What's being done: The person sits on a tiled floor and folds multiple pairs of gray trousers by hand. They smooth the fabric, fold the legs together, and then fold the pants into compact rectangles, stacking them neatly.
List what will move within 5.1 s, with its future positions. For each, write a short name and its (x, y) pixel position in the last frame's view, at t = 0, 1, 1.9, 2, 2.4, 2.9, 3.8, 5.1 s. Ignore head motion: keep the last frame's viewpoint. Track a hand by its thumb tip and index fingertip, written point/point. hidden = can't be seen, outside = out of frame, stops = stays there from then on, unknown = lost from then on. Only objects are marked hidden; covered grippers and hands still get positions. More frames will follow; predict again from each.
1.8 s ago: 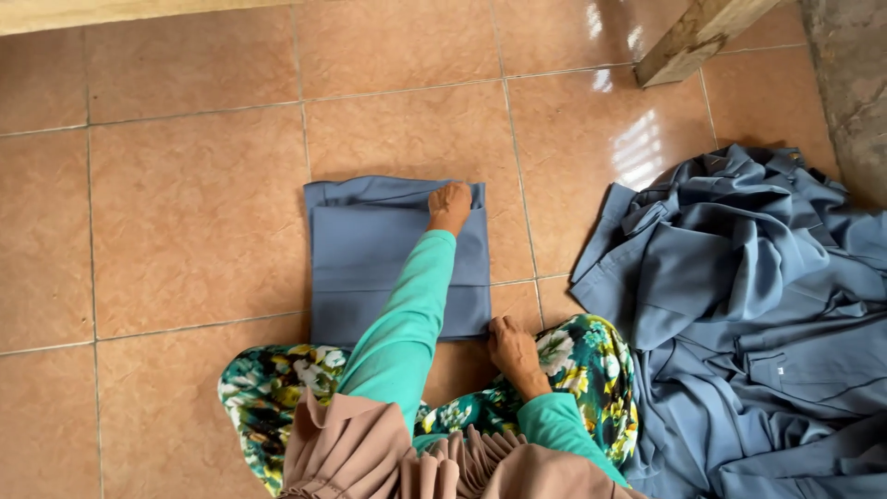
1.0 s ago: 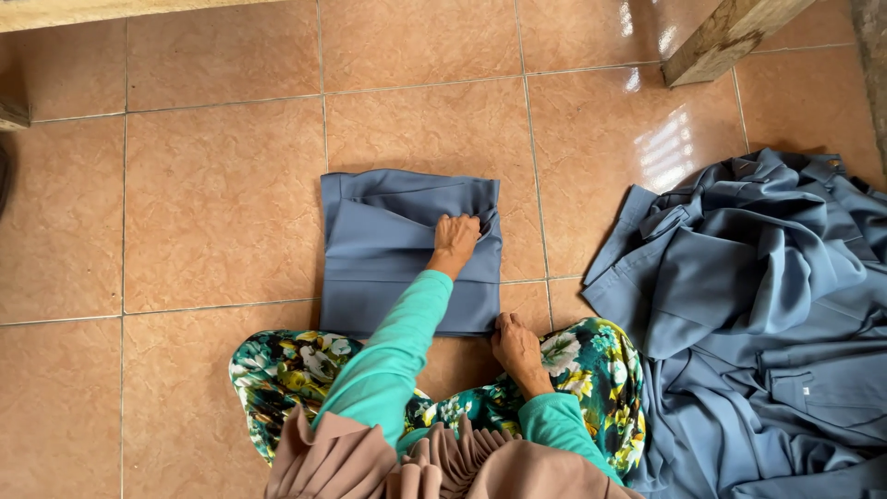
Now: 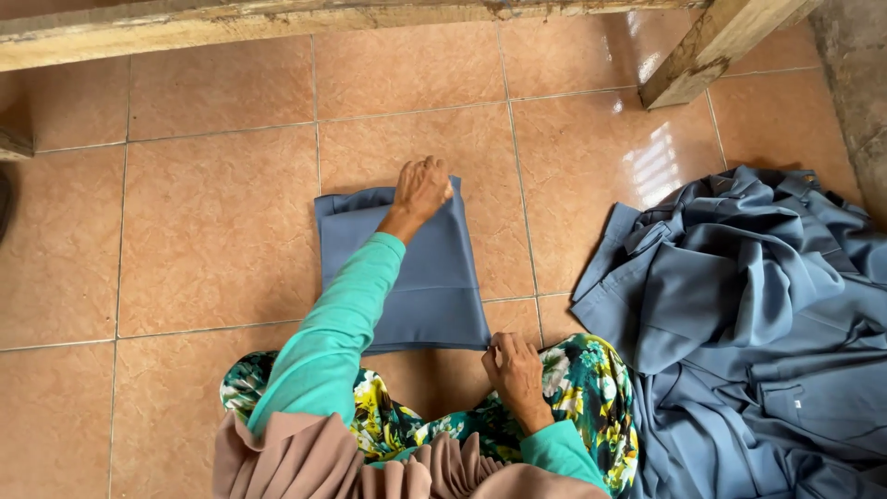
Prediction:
folded blue-gray trousers: (402, 269) (401, 282) (403, 288) (402, 288) (390, 275) (374, 287) (379, 277) (385, 284)
left hand: (441, 182)/(439, 175) (334, 274)/(308, 265) (333, 276)/(316, 267) (333, 277)/(317, 268) (330, 278)/(313, 269) (313, 251)/(305, 235) (414, 326)/(399, 295) (447, 390)/(443, 389)
right hand: (492, 350)/(493, 347) (471, 223)/(464, 218) (483, 261)/(487, 259) (485, 253)/(489, 251) (475, 198)/(475, 195) (480, 262)/(480, 258) (493, 258)/(508, 266) (493, 238)/(492, 237)

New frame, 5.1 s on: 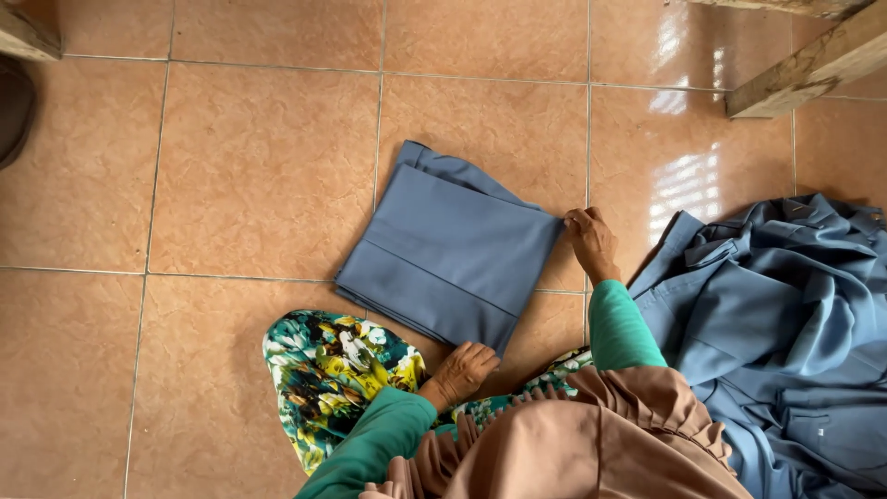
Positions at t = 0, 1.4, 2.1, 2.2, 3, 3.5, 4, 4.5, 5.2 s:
folded blue-gray trousers: (446, 249) (426, 296) (469, 250) (472, 252) (463, 250) (462, 248) (469, 251) (469, 253) (469, 261)
left hand: (498, 365)/(492, 364) (399, 316)/(391, 296) (404, 291)/(384, 272) (389, 282)/(375, 270) (388, 231)/(382, 232) (388, 241)/(372, 241) (389, 311)/(371, 275) (481, 353)/(493, 325) (496, 337)/(483, 342)
right hand: (568, 220)/(566, 219) (499, 355)/(488, 321) (518, 330)/(533, 306) (528, 325)/(543, 305) (550, 213)/(558, 212) (543, 229)/(550, 230) (538, 317)/(543, 312) (547, 316)/(551, 314) (525, 339)/(531, 349)

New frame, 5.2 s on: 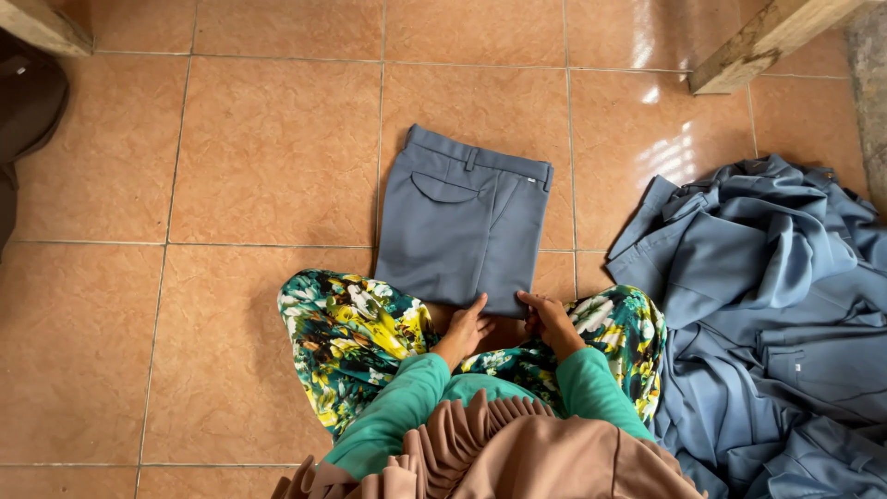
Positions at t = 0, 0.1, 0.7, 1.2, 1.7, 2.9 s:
folded blue-gray trousers: (463, 223) (462, 222) (454, 237) (376, 191) (138, 293) (140, 326)
left hand: (491, 289)/(479, 303) (488, 285)/(475, 295) (460, 292)/(446, 297) (323, 257)/(320, 255) (159, 370)/(149, 365) (207, 327)/(160, 326)
right hand: (519, 293)/(525, 303) (515, 292)/(518, 299) (523, 205)/(529, 211) (433, 119)/(441, 116) (198, 222)/(224, 213) (238, 281)/(214, 249)

